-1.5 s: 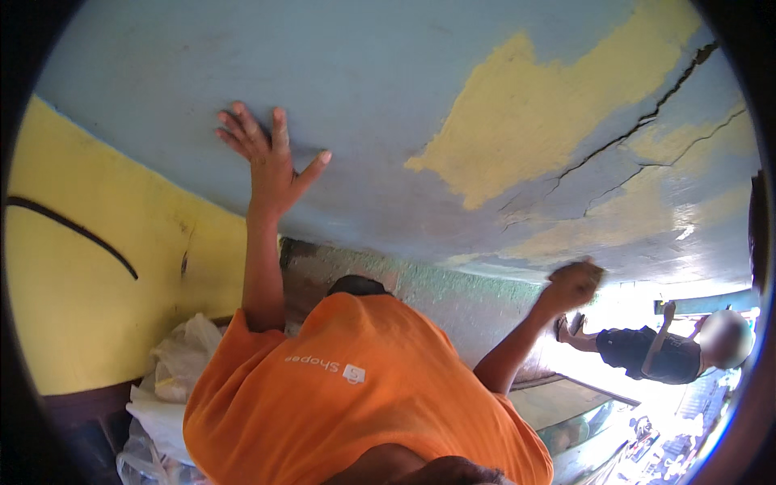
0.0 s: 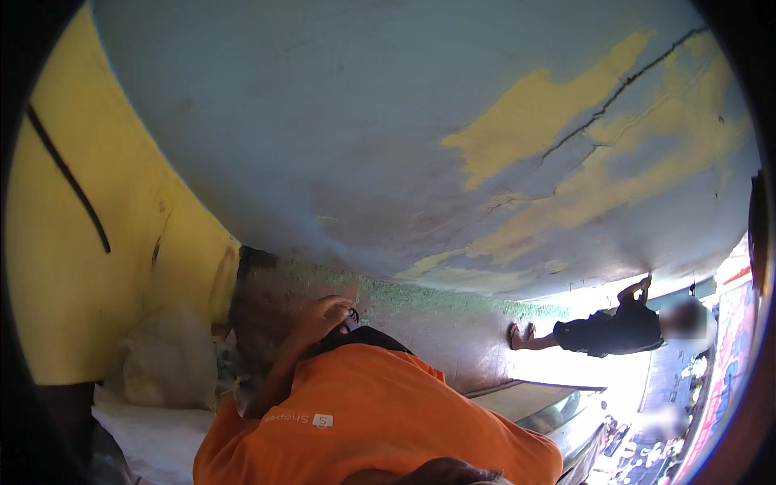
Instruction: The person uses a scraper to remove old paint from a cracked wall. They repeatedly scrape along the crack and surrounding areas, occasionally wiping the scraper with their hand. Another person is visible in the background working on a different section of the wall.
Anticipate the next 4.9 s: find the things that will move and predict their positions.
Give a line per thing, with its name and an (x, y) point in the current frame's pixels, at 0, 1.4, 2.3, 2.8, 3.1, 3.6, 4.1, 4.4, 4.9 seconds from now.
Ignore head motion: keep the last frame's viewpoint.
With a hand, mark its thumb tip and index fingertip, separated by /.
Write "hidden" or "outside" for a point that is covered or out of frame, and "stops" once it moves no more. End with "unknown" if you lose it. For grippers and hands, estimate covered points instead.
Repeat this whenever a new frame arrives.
metal paint scraper: hidden (448, 225) (431, 246) (530, 152) (531, 149) (535, 156) (560, 145) (554, 149) (564, 131)
left hand: (348, 313)/(349, 302) (341, 231)/(343, 230) (370, 223)/(374, 218) (320, 163)/(299, 123) (344, 161)/(309, 111) (353, 174)/(312, 124) (355, 172)/(320, 124) (357, 172)/(322, 124) (358, 168)/(316, 117)
right hand: (411, 368)/(416, 371) (433, 237)/(442, 238) (419, 259)/(421, 261) (510, 193)/(531, 165) (517, 188)/(534, 157) (517, 198)/(537, 166) (536, 191)/(552, 162) (530, 194)/(545, 164) (547, 175)/(562, 144)

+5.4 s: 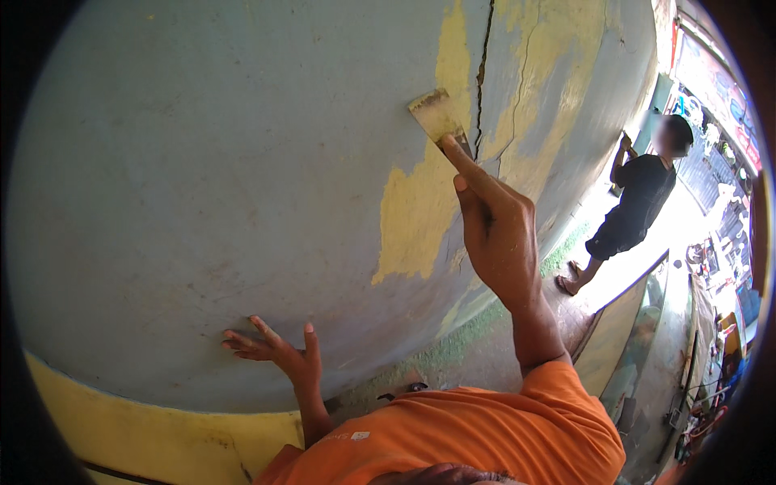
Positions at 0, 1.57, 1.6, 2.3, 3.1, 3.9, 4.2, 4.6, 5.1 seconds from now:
metal paint scraper: (443, 125) (444, 223) (441, 247) (372, 297) (378, 301) (376, 310) (399, 305) (414, 292) (416, 291)
right hand: (461, 150)/(445, 109) (452, 270)/(448, 245) (447, 277)/(442, 255) (390, 329)/(379, 307) (387, 331)/(380, 309) (382, 332)/(374, 309) (400, 324)/(398, 299) (417, 312)/(423, 284) (423, 314)/(427, 287)

